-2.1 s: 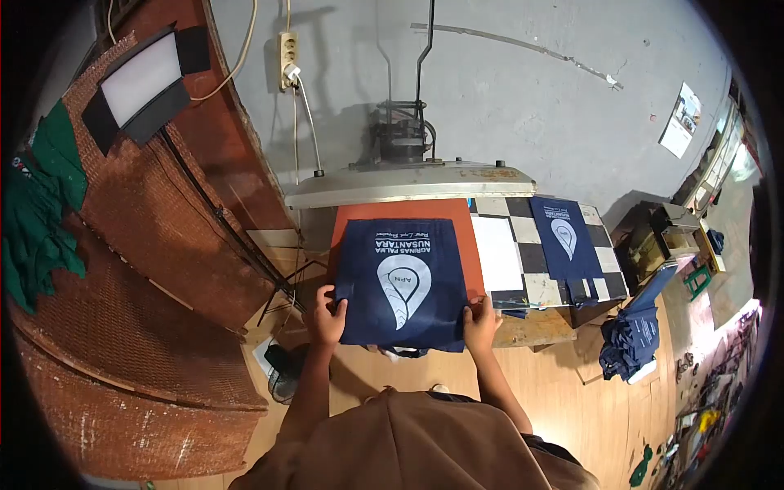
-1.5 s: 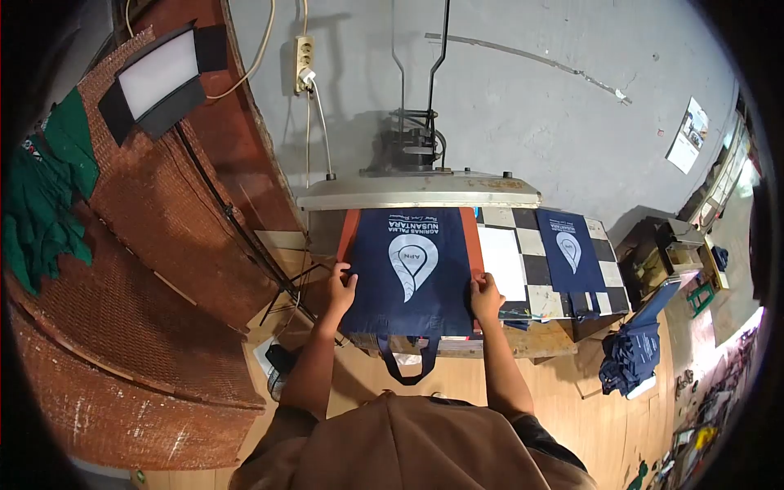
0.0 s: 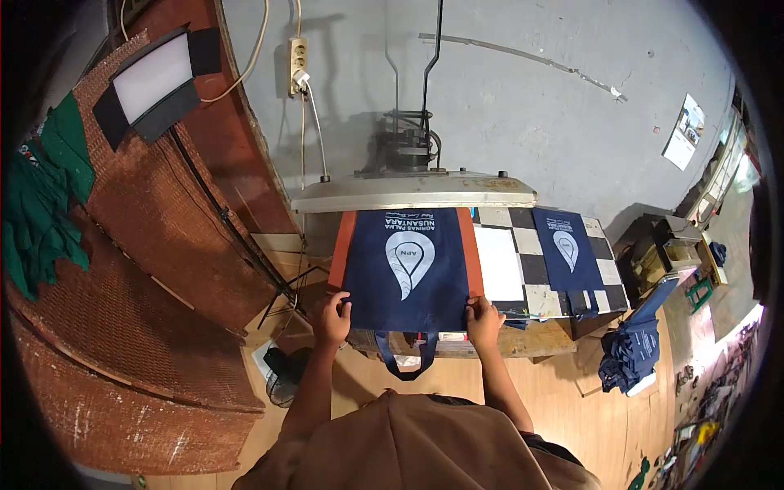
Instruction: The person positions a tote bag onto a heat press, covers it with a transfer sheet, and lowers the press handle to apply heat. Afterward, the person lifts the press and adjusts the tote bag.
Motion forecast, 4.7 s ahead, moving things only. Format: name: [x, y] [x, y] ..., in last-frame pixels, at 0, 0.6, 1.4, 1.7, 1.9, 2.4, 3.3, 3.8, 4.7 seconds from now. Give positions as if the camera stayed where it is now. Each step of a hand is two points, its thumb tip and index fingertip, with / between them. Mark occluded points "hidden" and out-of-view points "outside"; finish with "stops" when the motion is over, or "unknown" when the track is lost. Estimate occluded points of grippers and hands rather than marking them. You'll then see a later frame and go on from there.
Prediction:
left hand: [349, 304]/[346, 295] [355, 301]/[352, 291] [377, 275]/[366, 253] [376, 275]/[365, 254] [375, 275]/[365, 254] [376, 275]/[366, 253] [403, 268]/[393, 246] [384, 292]/[371, 270] [377, 304]/[367, 281]
right hand: [468, 310]/[471, 304] [467, 306]/[471, 299] [445, 298]/[461, 277] [388, 291]/[393, 267] [408, 263]/[417, 242] [440, 279]/[456, 260] [448, 291]/[453, 272] unknown

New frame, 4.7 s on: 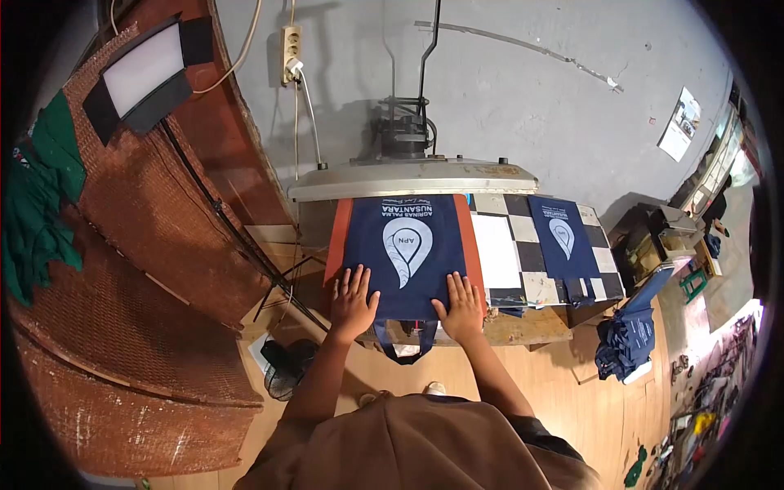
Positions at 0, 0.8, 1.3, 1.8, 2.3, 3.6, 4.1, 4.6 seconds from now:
left hand: [376, 294]/[365, 270] [402, 277]/[393, 252] [374, 269]/[357, 247] [398, 251]/[397, 231] [402, 249]/[392, 226] [396, 303]/[391, 280] [350, 318]/[352, 312] [345, 317]/[345, 312]
right hand: [434, 301]/[452, 275] [410, 281]/[418, 258] [441, 281]/[458, 258] [402, 255]/[407, 232] unknown

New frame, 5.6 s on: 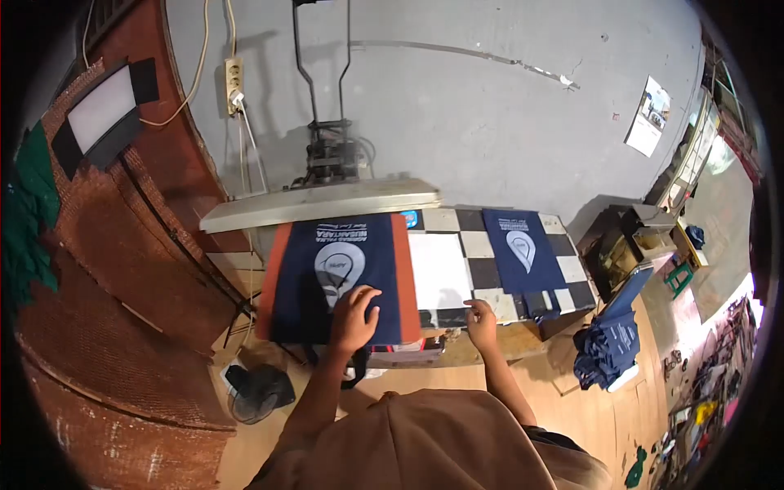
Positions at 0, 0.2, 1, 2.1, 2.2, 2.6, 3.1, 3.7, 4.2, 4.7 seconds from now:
white transfer sheet: [439, 269] [439, 269] [439, 273] [474, 284] [469, 280] [424, 274] [340, 279] [329, 274] stops
left hand: [376, 308]/[378, 294] [432, 298]/[434, 286] [446, 321]/[436, 304] [452, 307]/[454, 291] [449, 305]/[451, 286] [393, 307]/[393, 285] [312, 323]/[305, 304] [298, 317]/[292, 300] [302, 313]/[295, 296] [346, 314]/[345, 290]
right hand: [469, 313]/[467, 306] [487, 299]/[485, 293] [474, 309]/[474, 296] [500, 305]/[504, 292] [497, 304]/[501, 292] [463, 300]/[466, 288] [380, 326]/[374, 315] [363, 329]/[361, 315] stops

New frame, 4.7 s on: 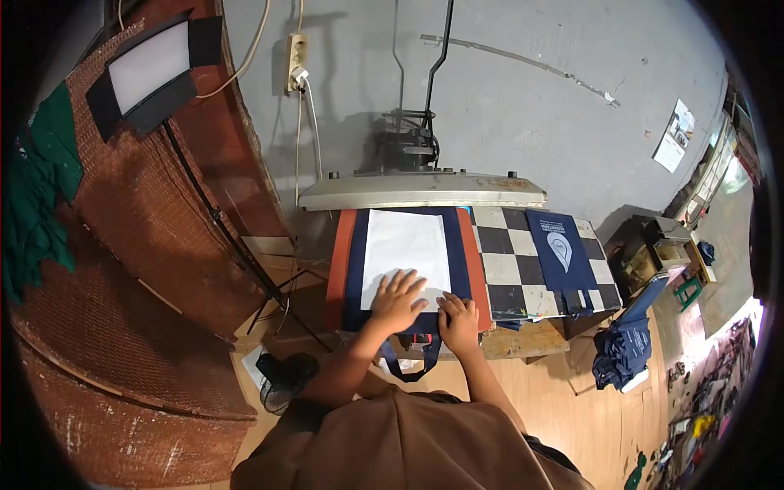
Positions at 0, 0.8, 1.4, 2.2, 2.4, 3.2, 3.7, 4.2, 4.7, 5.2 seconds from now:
left hand: [424, 302]/[423, 279] [381, 266]/[378, 248] [381, 267]/[376, 246] [381, 267]/[375, 246] [381, 268]/[376, 246] [424, 285]/[424, 263] [393, 235]/[377, 218] [394, 242]/[387, 230] [384, 305]/[378, 288] [380, 303]/[376, 286]
right hand: [442, 312]/[440, 301] [392, 281]/[394, 260] [403, 273]/[405, 251] [430, 245]/[440, 229] [414, 278]/[421, 256] [437, 302]/[442, 280] stops

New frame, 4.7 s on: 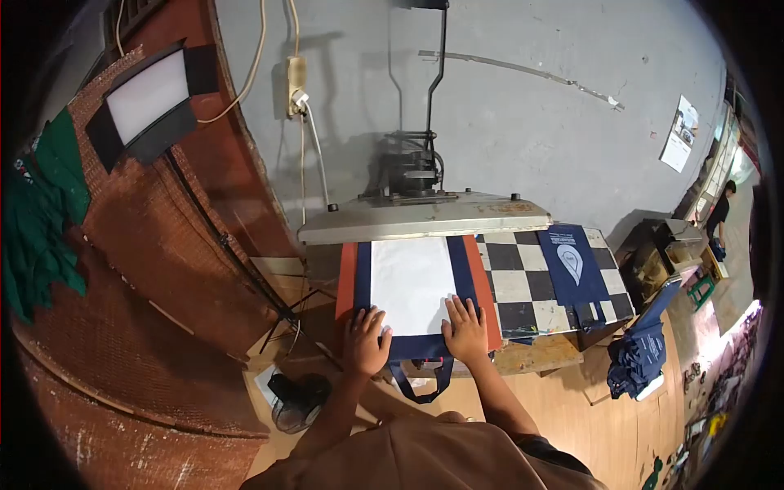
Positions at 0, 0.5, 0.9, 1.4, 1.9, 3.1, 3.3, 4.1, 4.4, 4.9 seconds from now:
left hand: [390, 330]/[384, 314] [387, 329]/[382, 312] [385, 331]/[383, 315] [387, 332]/[383, 315] [408, 318]/[406, 298] [409, 320]/[404, 298] [422, 324]/[420, 299] [473, 194]/[488, 151] [441, 104]/[451, 76] [410, 23]/outside
right hand: [445, 323]/[450, 300] [444, 325]/[450, 302] [446, 325]/[454, 302] [446, 326]/[454, 302] [420, 320]/[427, 296] [446, 326]/[460, 302] [455, 329]/[464, 305] [511, 205]/[512, 156] [487, 114]/[482, 70] [448, 26]/outside

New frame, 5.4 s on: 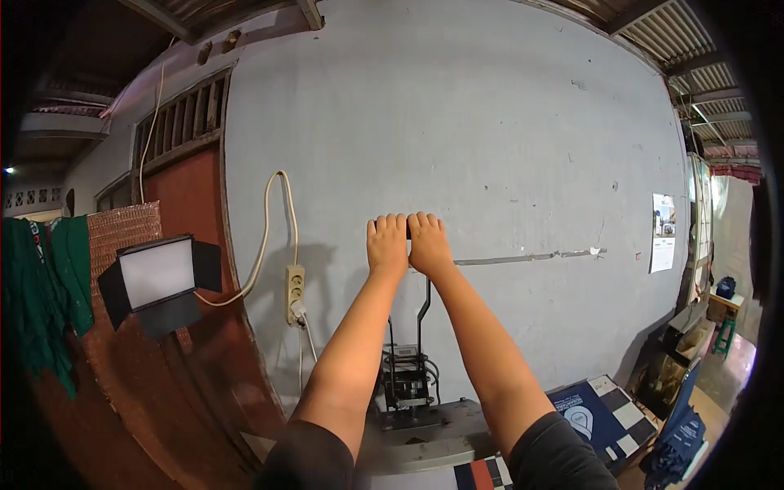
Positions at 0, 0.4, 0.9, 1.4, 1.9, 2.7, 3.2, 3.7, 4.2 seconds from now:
heat press upper plate with lever handle: [416, 439] [418, 449] [423, 483] outside outside stops
left hand: [395, 246]/[400, 224] [396, 250]/[400, 242] [406, 341]/[410, 334] [417, 461]/[421, 453] outside outside outside outside outside
right hand: [416, 246]/[411, 224] [418, 250]/[415, 244] [433, 341]/[432, 333] [433, 463]/[437, 452] outside outside outside outside outside

